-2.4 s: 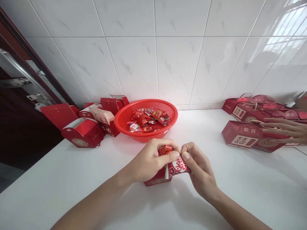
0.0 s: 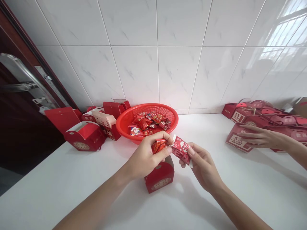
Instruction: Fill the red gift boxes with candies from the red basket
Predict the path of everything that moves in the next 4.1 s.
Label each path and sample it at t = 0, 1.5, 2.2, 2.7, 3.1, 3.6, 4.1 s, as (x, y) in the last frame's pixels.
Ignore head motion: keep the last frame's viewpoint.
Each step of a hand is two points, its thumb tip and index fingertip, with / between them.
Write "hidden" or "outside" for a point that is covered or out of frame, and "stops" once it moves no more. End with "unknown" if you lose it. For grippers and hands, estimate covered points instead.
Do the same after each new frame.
left hand: (173, 147)/(169, 149) (174, 148)/(179, 145) (173, 148)/(179, 145) (172, 147)/(177, 144) (171, 146)/(176, 144) (171, 146)/(176, 143) (171, 148)/(176, 141)
right hand: (188, 148)/(181, 153) (188, 148)/(183, 149) (189, 148)/(182, 149) (183, 155)/(182, 143) stops

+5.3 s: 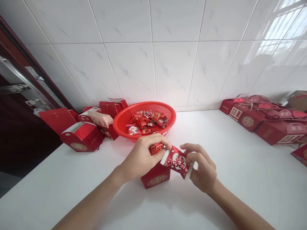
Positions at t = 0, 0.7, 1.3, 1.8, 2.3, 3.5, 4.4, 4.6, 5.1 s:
red and white candy packet: (177, 161) (177, 161) (180, 148) (179, 144) (178, 145) (178, 146) (177, 148) stops
left hand: (163, 149)/(171, 152) (162, 150)/(170, 152) (169, 145)/(168, 151) (168, 147)/(169, 137) (169, 150)/(174, 141) (170, 144)/(173, 145) (168, 143)/(170, 150) stops
right hand: (183, 157)/(186, 167) (182, 158)/(187, 165) (176, 158)/(176, 154) (183, 146)/(179, 134) (182, 150)/(181, 132) (181, 151)/(179, 141) (179, 156)/(179, 145) stops

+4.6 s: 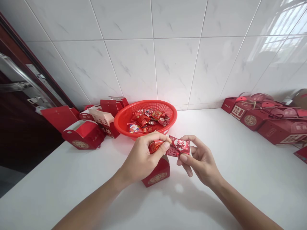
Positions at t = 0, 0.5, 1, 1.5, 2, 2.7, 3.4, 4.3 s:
left hand: (170, 142)/(171, 148) (169, 142)/(170, 148) (169, 142)/(171, 147) (170, 141)/(171, 146) (170, 142)/(172, 146) (170, 141)/(173, 145) (170, 141)/(174, 140) (168, 143)/(174, 139)
right hand: (180, 155)/(181, 143) (180, 154)/(180, 142) (182, 151)/(181, 141) (184, 149)/(181, 141) (185, 149)/(181, 142) (184, 149)/(181, 141) (185, 149)/(181, 141) (187, 145)/(181, 137)

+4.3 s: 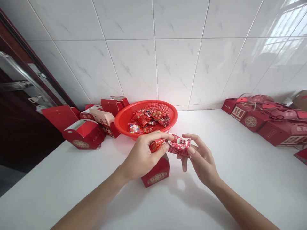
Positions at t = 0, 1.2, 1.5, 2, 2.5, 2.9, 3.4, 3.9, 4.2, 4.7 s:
red gift box with gold emblem: (156, 172) (156, 172) (156, 172) (156, 172) (153, 168) (148, 169) stops
red and white candy packet: (179, 145) (180, 147) (181, 144) (157, 130) (158, 150) (146, 153) (146, 158) hidden hidden hidden
bunch of orange-red wrapped candies: (156, 145) (158, 145) (153, 139) (132, 128) (141, 146) (142, 147) (143, 145) (149, 150) (148, 148) (152, 141)
left hand: (169, 143)/(175, 139) (171, 144)/(176, 141) (169, 137)/(168, 130) (150, 126)/(152, 126) (149, 144)/(158, 146) (137, 149)/(141, 156) (140, 146)/(145, 152) (150, 154)/(159, 146) (153, 152)/(160, 144) (164, 140)/(167, 139)
right hand: (188, 146)/(182, 138) (185, 146)/(180, 145) (185, 147)/(182, 142) (170, 153)/(166, 139) (165, 161)/(160, 156) (163, 167)/(161, 162) (165, 167)/(160, 169) (164, 169)/(160, 170) (165, 168)/(160, 169) (164, 169)/(161, 172)

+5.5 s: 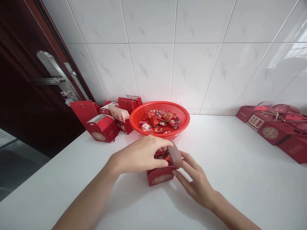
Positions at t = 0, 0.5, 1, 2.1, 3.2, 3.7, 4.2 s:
red gift box with gold emblem: (161, 169) (165, 166) (171, 165) (169, 163) stops
red and white candy packet: hidden (159, 159) (168, 159) hidden hidden hidden hidden
bunch of orange-red wrapped candies: (165, 157) (164, 159) (173, 162) hidden hidden hidden hidden
left hand: (167, 160)/(171, 159) (156, 152)/(163, 155) (168, 155)/(167, 150) (162, 152)/(179, 141) (167, 162)/(170, 152) (171, 169)/(169, 153) (170, 166)/(169, 153)
right hand: (176, 169)/(172, 169) (182, 163)/(178, 165) (188, 153)/(189, 164) (182, 171)/(182, 169) (182, 161)/(177, 160) (183, 159)/(178, 153) (179, 166)/(175, 155)

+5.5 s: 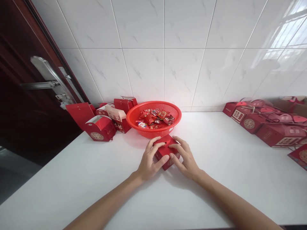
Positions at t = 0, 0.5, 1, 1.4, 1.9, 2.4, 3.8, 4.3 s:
red gift box with gold emblem: (167, 152) (166, 152) (167, 150) (167, 148) (165, 154) (165, 155) (167, 151) (185, 136)
left hand: (167, 154)/(166, 145) (167, 155)/(166, 145) (167, 161)/(165, 144) (167, 160)/(159, 138) (166, 160)/(159, 139) (163, 161)/(158, 141) (162, 153)/(163, 141) (163, 155)/(159, 138)
right hand: (172, 153)/(169, 148) (171, 154)/(169, 149) (170, 155)/(173, 139) (166, 161)/(173, 137) (175, 147)/(176, 136) (177, 147)/(170, 140) (166, 159)/(170, 144) (180, 142)/(184, 130)

